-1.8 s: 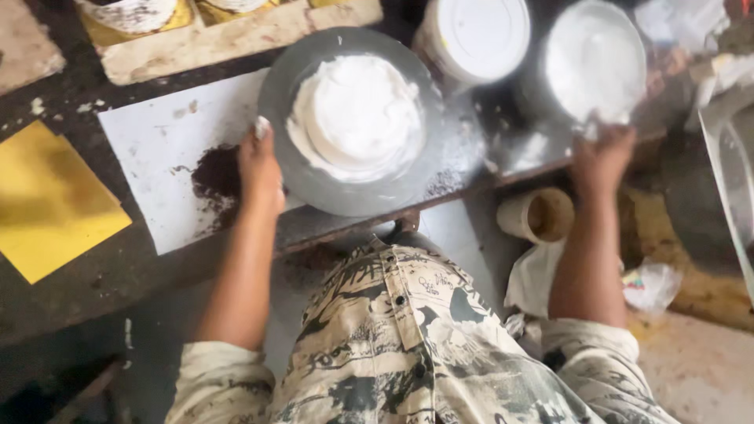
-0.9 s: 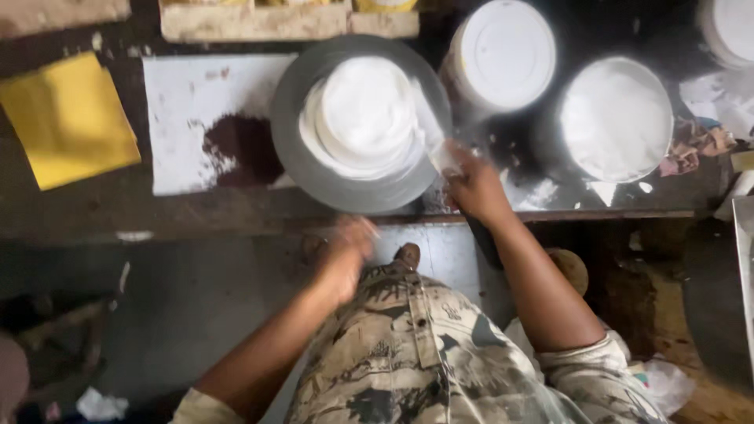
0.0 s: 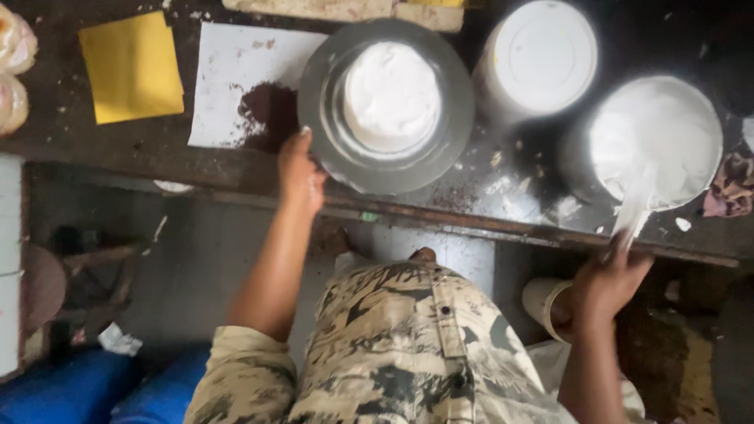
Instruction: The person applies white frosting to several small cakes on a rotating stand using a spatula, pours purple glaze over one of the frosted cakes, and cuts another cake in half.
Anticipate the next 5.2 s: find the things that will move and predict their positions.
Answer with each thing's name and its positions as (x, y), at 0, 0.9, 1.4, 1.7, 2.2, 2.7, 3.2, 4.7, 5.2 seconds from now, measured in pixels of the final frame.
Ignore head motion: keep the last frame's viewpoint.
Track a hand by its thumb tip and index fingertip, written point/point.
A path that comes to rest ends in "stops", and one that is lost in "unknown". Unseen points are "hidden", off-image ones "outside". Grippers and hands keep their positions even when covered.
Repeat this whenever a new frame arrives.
round grey cake turntable: (386, 107) (432, 118) (412, 103) (420, 109) (421, 109) (425, 111) (431, 122) (403, 101) (391, 92)
small white frosted cake: (391, 97) (445, 106) (426, 99) (436, 104) (438, 102) (436, 106) (438, 112) (407, 92) (391, 78)
long metal spatula with black handle: (627, 230) (518, 155) (511, 176) (506, 179) (475, 178) (478, 175) (500, 170) (571, 56) (524, 85)
left hand: (307, 134)/(312, 132) (367, 153)/(348, 137) (333, 118)/(326, 105) (343, 123)/(332, 103) (359, 149)/(338, 119) (358, 147)/(340, 117) (363, 136)/(356, 107) (332, 127)/(320, 113) (311, 102)/(311, 98)
right hand: (605, 254)/(623, 231) (517, 168)/(524, 133) (508, 190)/(521, 149) (498, 187)/(509, 152) (472, 186)/(477, 160) (476, 185)/(478, 154) (504, 179)/(499, 151) (547, 94)/(581, 57) (526, 113)/(523, 75)

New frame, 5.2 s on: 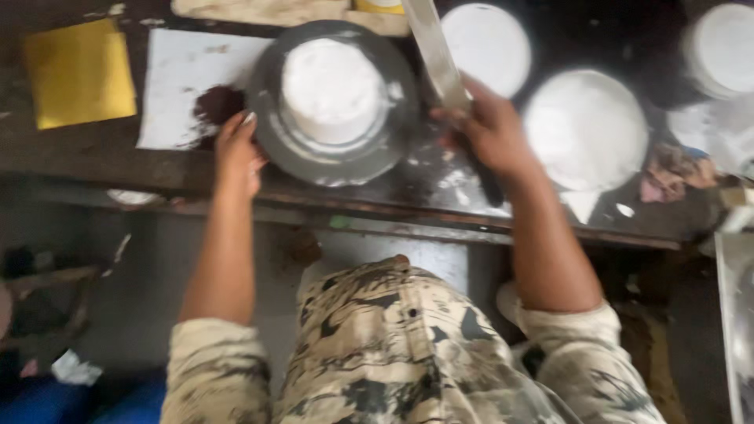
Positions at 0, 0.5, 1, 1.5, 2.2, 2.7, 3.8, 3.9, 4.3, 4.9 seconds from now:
round grey cake turntable: (333, 104) (368, 124) (378, 124) (374, 127) (374, 126) (385, 148) (375, 136) (375, 137) (382, 133) (382, 133)
small white frosted cake: (332, 91) (374, 115) (390, 111) (382, 112) (380, 119) (387, 136) (382, 124) (381, 125) (389, 121) (392, 124)
long metal spatula with black handle: (451, 94) (425, 153) (427, 172) (427, 189) (460, 198) (446, 227) (440, 182) stops
left hand: (252, 117)/(253, 112) (300, 149)/(299, 138) (326, 171)/(325, 161) (327, 184)/(328, 178) (315, 120)/(295, 101) (343, 77)/(325, 74) (309, 196)/(306, 191) (281, 173)/(276, 167) (288, 175)/(291, 169) (301, 180)/(309, 173)
right hand: (454, 121)/(450, 85) (442, 187)/(438, 163) (443, 189)/(436, 170) (444, 197)/(437, 172) (470, 233)/(470, 210) (451, 249)/(455, 223) (452, 212)/(448, 194) (453, 210)/(448, 195) (452, 210)/(443, 183) (449, 211)/(439, 184)

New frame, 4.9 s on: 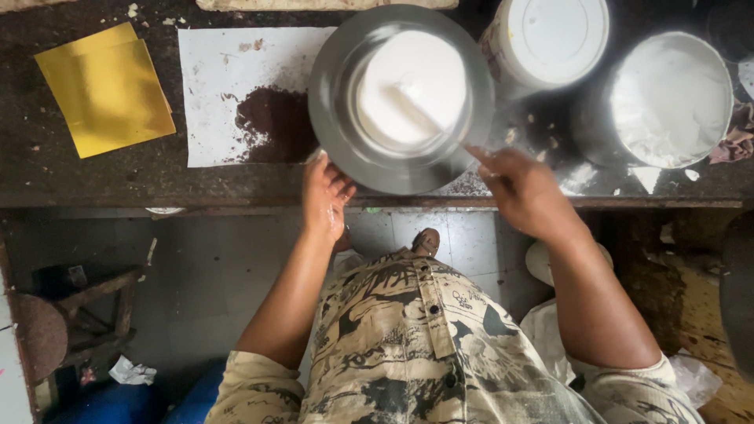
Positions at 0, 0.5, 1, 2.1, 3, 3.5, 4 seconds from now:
round grey cake turntable: (402, 100) (404, 104) (403, 109) (403, 94) (396, 93) (406, 94) (420, 106)
small white frosted cake: (411, 90) (414, 93) (413, 99) (409, 79) (409, 77) (420, 81) (427, 100)
long metal spatula with black handle: (467, 146) (473, 152) (491, 152) (489, 123) (465, 136) (432, 95) (467, 60)
left hand: (322, 158)/(328, 150) (309, 148)/(335, 144) (306, 114)/(315, 110) (355, 22)/(342, 31) (360, 180)/(354, 161) (428, 187)/(439, 189) (334, 161)/(374, 170)
right hand: (482, 176)/(468, 147) (493, 167)/(481, 142) (490, 162)/(480, 140) (496, 152)/(491, 136) (486, 174)/(475, 145) (469, 118)/(429, 103) (447, 124)/(447, 122)

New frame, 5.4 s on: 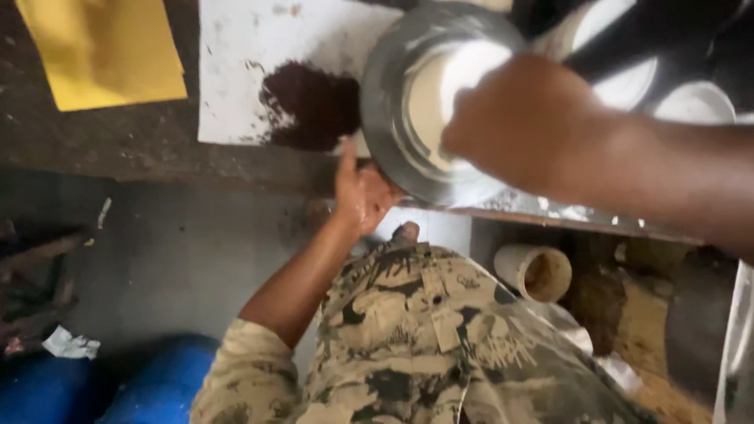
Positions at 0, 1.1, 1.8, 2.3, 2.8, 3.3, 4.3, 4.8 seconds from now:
round grey cake turntable: (451, 105) (448, 102) (455, 106) (450, 112) (412, 106) (336, 88) (395, 103) (433, 105)
small white frosted cake: (459, 100) (459, 93) (463, 102) (462, 103) (412, 95) (323, 75) (396, 91) (444, 89)
long metal spatula with black handle: (560, 73) (567, 67) (571, 75) (705, 163) outside (732, 239) (678, 197) (541, 150)
left hand: (326, 131)/(390, 135) (327, 131)/(388, 141) (322, 100)/(376, 107) (367, 134)/(372, 117) (330, 128)/(332, 112) (250, 120)/(244, 109) (307, 120)/(300, 115) (358, 147)/(356, 129)
right hand: (522, 135)/(489, 133) (519, 128)/(474, 135) (525, 143)/(513, 143) (720, 203)/(716, 152) outside (736, 242)/(714, 220) (692, 237)/(683, 197) (556, 166)/(552, 148)

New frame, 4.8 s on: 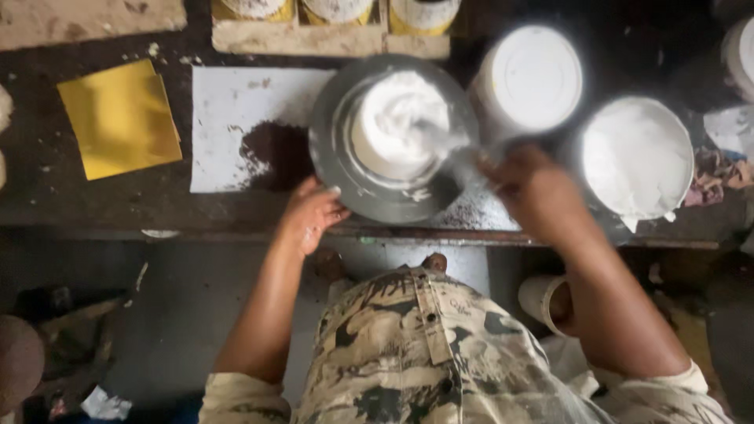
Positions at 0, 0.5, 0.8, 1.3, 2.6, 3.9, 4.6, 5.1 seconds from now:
round grey cake turntable: (394, 139) (395, 139) (386, 139) (388, 132) (382, 133) (382, 120) (393, 133) (392, 132)
small white frosted cake: (401, 124) (402, 126) (394, 129) (398, 124) (391, 122) (390, 105) (402, 121) (400, 121)
long metal spatula with black handle: (481, 163) (482, 163) (486, 155) (478, 141) (465, 155) (456, 159) (482, 150) (481, 142)
left hand: (329, 182)/(328, 167) (343, 188)/(342, 175) (338, 191)/(337, 181) (329, 194)/(328, 183) (316, 96)/(319, 99) (367, 218)/(369, 211) (303, 168)/(306, 159) (331, 62)/(310, 53)
right hand: (494, 174)/(491, 160) (492, 181)/(479, 166) (491, 182)/(486, 168) (479, 181)/(474, 162) (487, 183)/(479, 157) (473, 180)/(465, 166) (476, 168)/(476, 158) (476, 168)/(469, 153)

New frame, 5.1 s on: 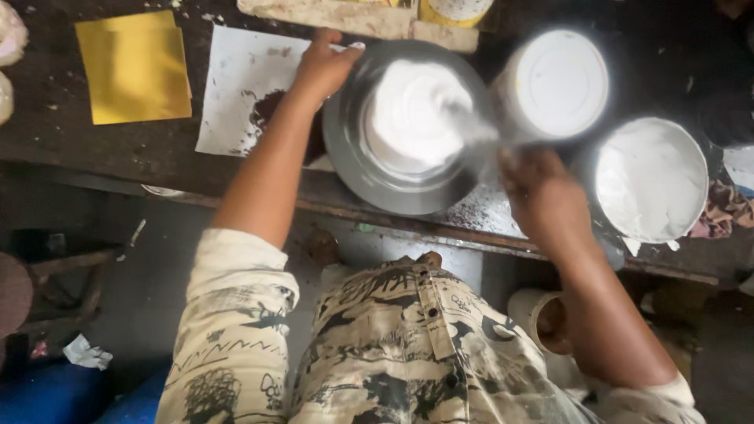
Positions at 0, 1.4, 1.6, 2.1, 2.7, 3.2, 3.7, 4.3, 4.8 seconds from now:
long metal spatula with black handle: (503, 151) (472, 159) (430, 118) (459, 62) (459, 81) (457, 88) (455, 87) (459, 85) (464, 78)
left hand: (356, 47)/(335, 35) (392, 209)/(394, 197) (432, 210)/(449, 209) (293, 172)/(331, 171) (294, 170)/(350, 174) (292, 169)/(350, 171) (281, 157)/(349, 160) (296, 162)/(356, 166) (310, 151)/(343, 151)
right hand: (495, 176)/(489, 161) (481, 175)/(459, 161) (447, 130)/(444, 124) (430, 135)/(436, 123) (420, 144)/(423, 135) (425, 151)/(411, 146) (431, 145)/(415, 150) (422, 143)/(413, 149) (439, 136)/(419, 131)

